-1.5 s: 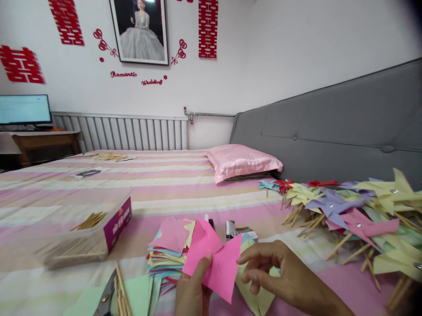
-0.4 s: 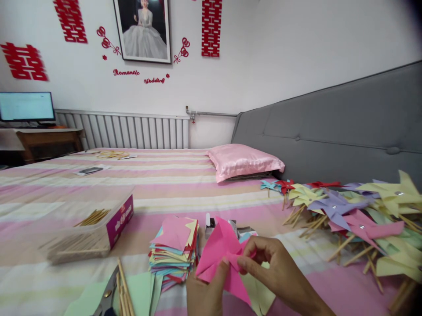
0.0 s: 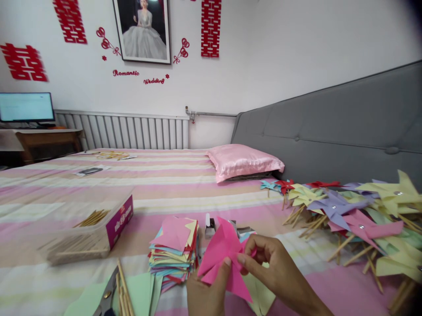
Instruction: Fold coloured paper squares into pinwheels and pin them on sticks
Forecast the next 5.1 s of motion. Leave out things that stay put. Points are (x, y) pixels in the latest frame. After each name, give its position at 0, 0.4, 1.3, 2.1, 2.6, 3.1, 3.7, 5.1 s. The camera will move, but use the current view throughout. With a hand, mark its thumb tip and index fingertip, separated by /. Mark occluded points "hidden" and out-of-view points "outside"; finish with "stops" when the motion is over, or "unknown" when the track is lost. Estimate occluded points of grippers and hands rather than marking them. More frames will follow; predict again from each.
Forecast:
bright pink paper pinwheel: (228, 258) (231, 259) (231, 260) (246, 272) (246, 279) (240, 272) (240, 275) (222, 256)
left hand: (230, 257)/(229, 263) (235, 259)/(235, 262) (232, 256)/(232, 259) (233, 259)/(238, 274) (249, 276)/(247, 281) (240, 265)/(238, 274) (235, 265)/(233, 274) (227, 257)/(224, 265)
right hand: (236, 257)/(247, 265) (235, 256)/(249, 262) (236, 255)/(249, 257) (250, 259)/(242, 224) (249, 273)/(238, 225) (245, 258)/(240, 221) (254, 233)/(256, 214) (227, 274)/(233, 282)

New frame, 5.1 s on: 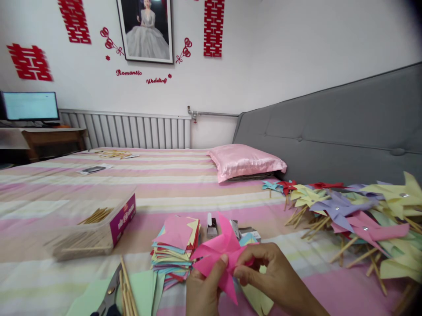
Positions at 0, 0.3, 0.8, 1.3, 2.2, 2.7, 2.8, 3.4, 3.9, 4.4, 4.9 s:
bright pink paper pinwheel: (224, 255) (226, 255) (228, 254) (229, 254) (240, 258) (249, 285) (249, 286) (243, 276) (233, 271) (220, 261) (223, 255)
left hand: (229, 256)/(226, 264) (229, 254)/(231, 262) (232, 255)/(231, 257) (232, 256)/(233, 267) (239, 259)/(243, 258) (252, 296)/(247, 301) (252, 302)/(247, 307) (239, 276)/(224, 288) (233, 265)/(221, 281) (220, 254)/(220, 261) (225, 254)/(223, 263)
right hand: (230, 272)/(236, 281) (232, 259)/(239, 272) (235, 255)/(245, 264) (232, 260)/(244, 267) (244, 258)/(243, 224) (255, 298)/(236, 245) (257, 302)/(236, 246) (246, 284)/(238, 229) (253, 239)/(252, 221) (240, 288)/(224, 274) (230, 267)/(236, 276)

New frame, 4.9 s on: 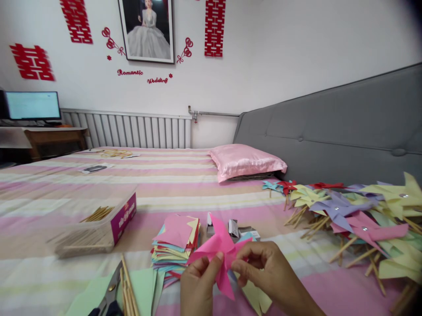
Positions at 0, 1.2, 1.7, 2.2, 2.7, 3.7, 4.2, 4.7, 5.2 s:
bright pink paper pinwheel: (222, 253) (225, 249) (191, 244) (197, 242) (197, 243) (198, 243) stops
left hand: (224, 252)/(221, 261) (230, 253)/(228, 264) (192, 246)/(188, 246) (198, 249)/(192, 250) (199, 248)/(196, 249) (199, 246)/(196, 250) (199, 249)/(197, 249) (200, 247)/(198, 250) (202, 246)/(199, 248)
right hand: (229, 265)/(234, 274) (231, 257)/(239, 266) (236, 247)/(233, 244) (226, 276)/(216, 270) (221, 282)/(216, 288) (238, 315)/outside outside (227, 275)/(216, 283) (229, 271)/(223, 285)

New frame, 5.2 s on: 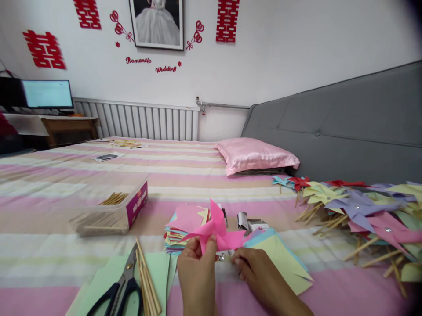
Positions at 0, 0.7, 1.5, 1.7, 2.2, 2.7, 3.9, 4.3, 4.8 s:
bright pink paper pinwheel: (215, 232) (215, 232) (226, 238) (232, 240) (237, 241) (236, 240) (239, 240) (243, 242) (246, 243)
silver thumbtack: hidden hidden (251, 237) (242, 251) (241, 251) (241, 249) hidden hidden hidden
left hand: (217, 233)/(213, 235) (216, 235)/(212, 237) (228, 238)/(227, 246) (236, 242)/(231, 257) (242, 246)/(227, 262) (242, 244)/(229, 260) (248, 249)/(244, 265) (245, 251)/(242, 263) (245, 248)/(249, 246)
right hand: (240, 259)/(234, 271) (245, 274)/(235, 274) (253, 238)/(253, 242) (244, 252)/(242, 259) (243, 248)/(242, 253) (244, 247)/(243, 254) (245, 247)/(251, 250) (246, 245)/(237, 235) (247, 248)/(235, 242)

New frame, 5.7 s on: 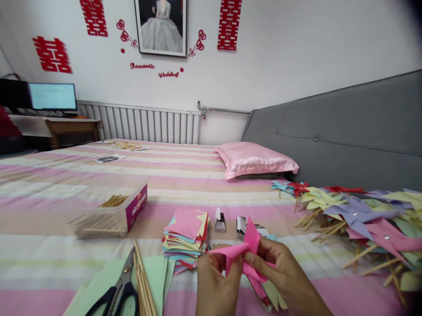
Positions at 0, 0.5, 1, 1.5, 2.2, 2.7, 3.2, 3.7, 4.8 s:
bright pink paper pinwheel: (247, 248) (249, 249) (248, 249) (251, 251) (250, 252) (253, 250) (253, 251) (265, 260) (261, 294)
single wooden stick: hidden hidden hidden hidden hidden (204, 281) (200, 278) (210, 245) (242, 261)
bunch of wooden sticks: (144, 283) (144, 283) (144, 283) (144, 283) (177, 290) (199, 295) (217, 308) stops
left hand: (246, 254)/(250, 252) (247, 252)/(252, 248) (251, 260)/(250, 269) (179, 260)/(185, 269) (170, 264)/(170, 279) (188, 272)/(196, 272) (189, 269)/(199, 270) (204, 248)/(213, 235) (238, 269)/(249, 265)
right hand: (246, 256)/(235, 246) (248, 254)/(237, 247) (245, 250)/(238, 250) (249, 249)/(246, 248) (250, 249)/(246, 250) (252, 249)/(249, 247) (252, 249)/(248, 247) (268, 259)/(264, 261) (257, 286)/(260, 289)

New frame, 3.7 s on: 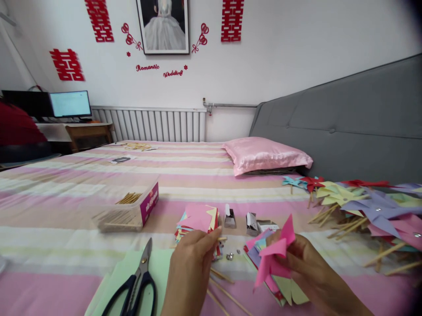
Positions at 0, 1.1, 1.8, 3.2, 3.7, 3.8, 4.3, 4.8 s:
bright pink paper pinwheel: (276, 254) (272, 285) (265, 289) (244, 273) (244, 273) (244, 273) (245, 273) (244, 277)
single wooden stick: (220, 239) (252, 254) (253, 267) (229, 262) (230, 265) stops
left hand: (215, 241)/(223, 229) (248, 261)/(260, 258) (254, 272)/(253, 273) (220, 265)/(231, 265) (222, 266)/(234, 266) (222, 266)/(234, 267) stops
right hand: (278, 252)/(274, 254) (268, 277)/(271, 280) (267, 284)/(271, 283) (255, 265)/(249, 269) (253, 266)/(248, 270) (254, 266)/(248, 269) (254, 266)/(248, 269) (256, 270)/(248, 273)

